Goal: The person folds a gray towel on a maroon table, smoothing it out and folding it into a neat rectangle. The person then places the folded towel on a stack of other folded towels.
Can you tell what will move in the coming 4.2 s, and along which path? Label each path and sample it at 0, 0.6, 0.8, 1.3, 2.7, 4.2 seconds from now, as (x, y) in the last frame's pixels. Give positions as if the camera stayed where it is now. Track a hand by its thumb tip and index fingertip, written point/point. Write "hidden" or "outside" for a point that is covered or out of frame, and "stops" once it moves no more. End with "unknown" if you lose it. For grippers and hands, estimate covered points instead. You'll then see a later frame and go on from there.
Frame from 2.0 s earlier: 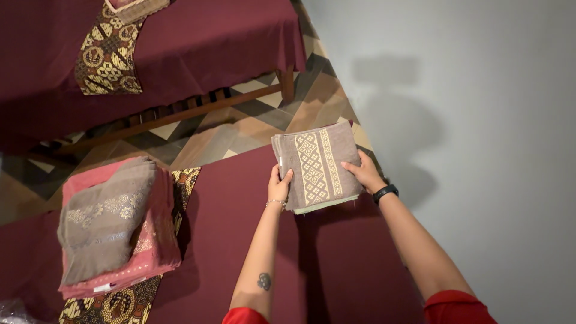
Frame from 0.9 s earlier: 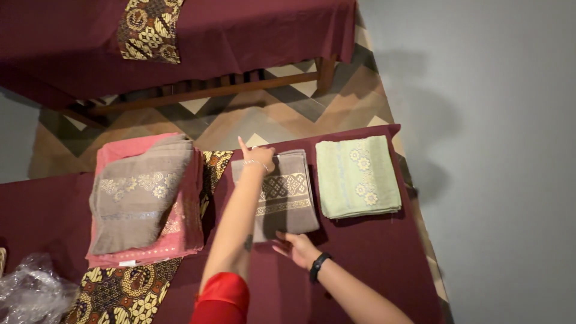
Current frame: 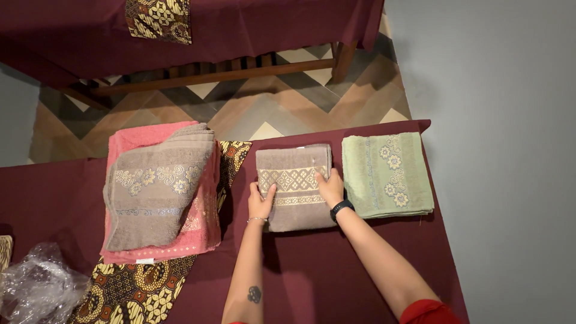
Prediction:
gray towel with floral border: (157, 189) (157, 189) (157, 189) (157, 189) (143, 210) (300, 314)
left hand: (275, 185)/(262, 184) (288, 186)/(281, 168) (288, 185)/(280, 167) (288, 185)/(280, 167) (164, 226)/(153, 203) (325, 309)/(308, 295)
right hand: (317, 173)/(328, 173) (290, 183)/(291, 161) (295, 172)/(299, 151) (296, 179)/(299, 158) (188, 208)/(166, 194) outside/(319, 319)

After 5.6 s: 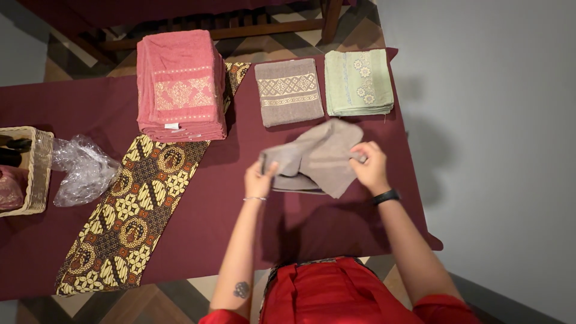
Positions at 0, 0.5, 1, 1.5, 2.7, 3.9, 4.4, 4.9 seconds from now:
gray towel with floral border: (313, 159) (307, 149) (311, 150) (311, 157) (311, 195) (315, 194) (307, 193) (274, 184)
left hand: (276, 165)/(273, 161) (216, 143)/(213, 141) (171, 151)/(171, 145) (225, 149)/(224, 143) (166, 152)/(166, 151) (233, 211)/(216, 212) (212, 217)/(209, 214) (204, 237)/(204, 237)
right hand: (353, 161)/(354, 152) (392, 139)/(398, 135) (449, 137)/(446, 128) (411, 153)/(396, 143) (453, 113)/(450, 100) (301, 161)/(298, 152) (199, 177)/(190, 180) (172, 135)/(171, 135)

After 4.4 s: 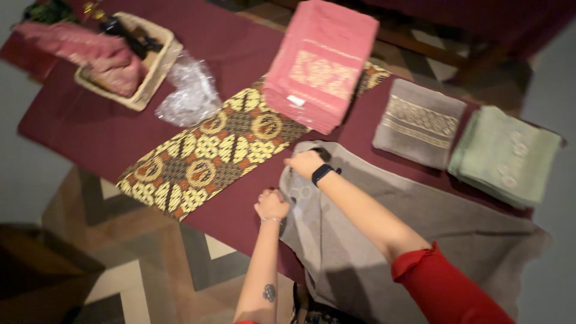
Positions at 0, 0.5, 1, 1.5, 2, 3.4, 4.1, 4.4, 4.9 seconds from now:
gray towel with floral border: (396, 248) (360, 216) (343, 217) (333, 200) stops
left hand: (283, 204)/(282, 200) (267, 218)/(266, 218) (228, 227)/(226, 224) (274, 187)/(255, 177) (271, 184)/(251, 176) (281, 129)/(275, 112) (276, 150)/(260, 138) (282, 160)/(267, 149) (270, 169)/(255, 157)
right hand: (296, 163)/(286, 161) (295, 111)/(293, 110) (291, 117)/(291, 116) (274, 186)/(260, 172) (277, 141)/(271, 121) (292, 156)/(289, 137) (279, 152)/(268, 138) (276, 145)/(266, 132) (272, 164)/(261, 151)

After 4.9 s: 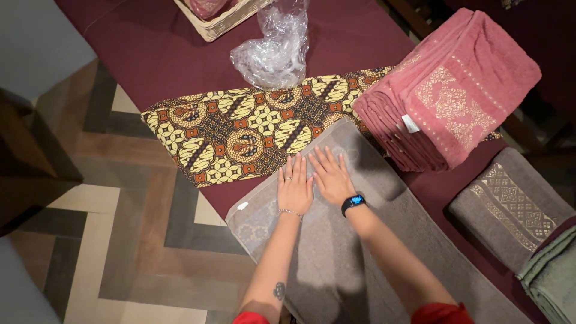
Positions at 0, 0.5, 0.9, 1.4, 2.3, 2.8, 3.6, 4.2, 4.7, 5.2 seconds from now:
left hand: (311, 177)/(302, 157) (291, 191)/(280, 171) (295, 204)/(282, 185) (280, 202)/(268, 183) (276, 211)/(262, 192) (298, 200)/(290, 178) (357, 194)/(365, 175) (359, 194)/(368, 178) (367, 210)/(374, 190) (410, 275)/(420, 254)
right hand: (315, 174)/(311, 154) (300, 188)/(296, 168) (293, 181)/(289, 162) (287, 195)/(281, 175) (307, 176)/(308, 153) (328, 147)/(338, 126) (353, 220)/(362, 198) (377, 224)/(388, 203) (402, 269)/(407, 246) (416, 307)/(423, 284)

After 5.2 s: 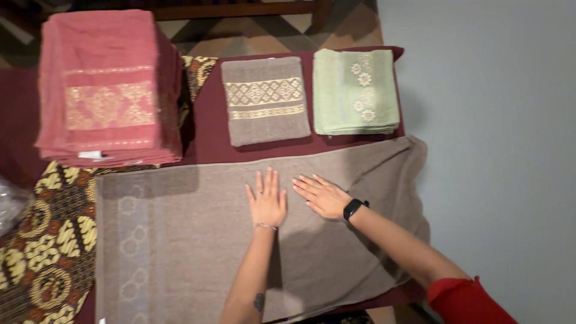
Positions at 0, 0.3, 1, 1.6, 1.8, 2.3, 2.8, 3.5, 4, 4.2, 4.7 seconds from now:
gray towel with floral border: (270, 243) (270, 243) (270, 243) (256, 201) (263, 207) (270, 214) (259, 216) (289, 229) stops
left hand: (284, 191)/(274, 171) (285, 188)/(275, 169) (344, 193)/(342, 170) (361, 232)/(374, 216) (368, 238)/(381, 223) (374, 243)/(389, 227) (370, 205)/(380, 189) (351, 186)/(347, 161) (354, 179)/(352, 156) (352, 178)/(349, 155) (332, 178)/(333, 156)
right hand: (309, 204)/(295, 186) (343, 176)/(337, 156) (368, 176)/(380, 160) (385, 233)/(389, 236) (384, 233)/(388, 238) (405, 265)/(417, 266) (389, 240)/(388, 235) (385, 155)/(388, 151) (352, 173)/(354, 154) (362, 169)/(365, 150) (341, 172)/(351, 153)

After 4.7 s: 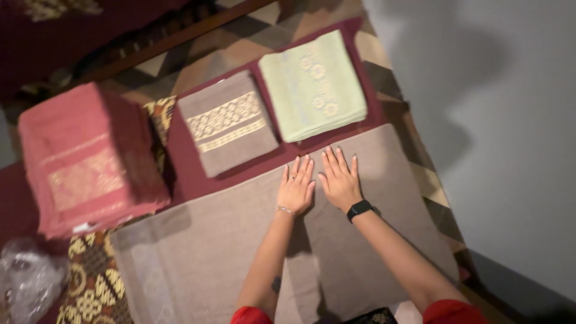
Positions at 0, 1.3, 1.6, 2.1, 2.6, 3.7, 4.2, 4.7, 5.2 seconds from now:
gray towel with floral border: (288, 252) (288, 252) (288, 252) (288, 252) (263, 218) (283, 225) stops
left hand: (314, 182)/(310, 160) (158, 234)/(142, 220) (159, 246)/(140, 237) (179, 287)/(159, 285) outside (215, 299)/(190, 302) (191, 288)/(170, 288) (257, 291)/(248, 266) (293, 252)/(283, 230)
right hand: (320, 175)/(324, 153) (168, 243)/(163, 222) (161, 246)/(148, 231) (170, 271)/(151, 265) (179, 303)/(160, 300) (186, 302)/(168, 309) (252, 314)/(231, 314) (277, 295)/(259, 285) (299, 253)/(294, 232)

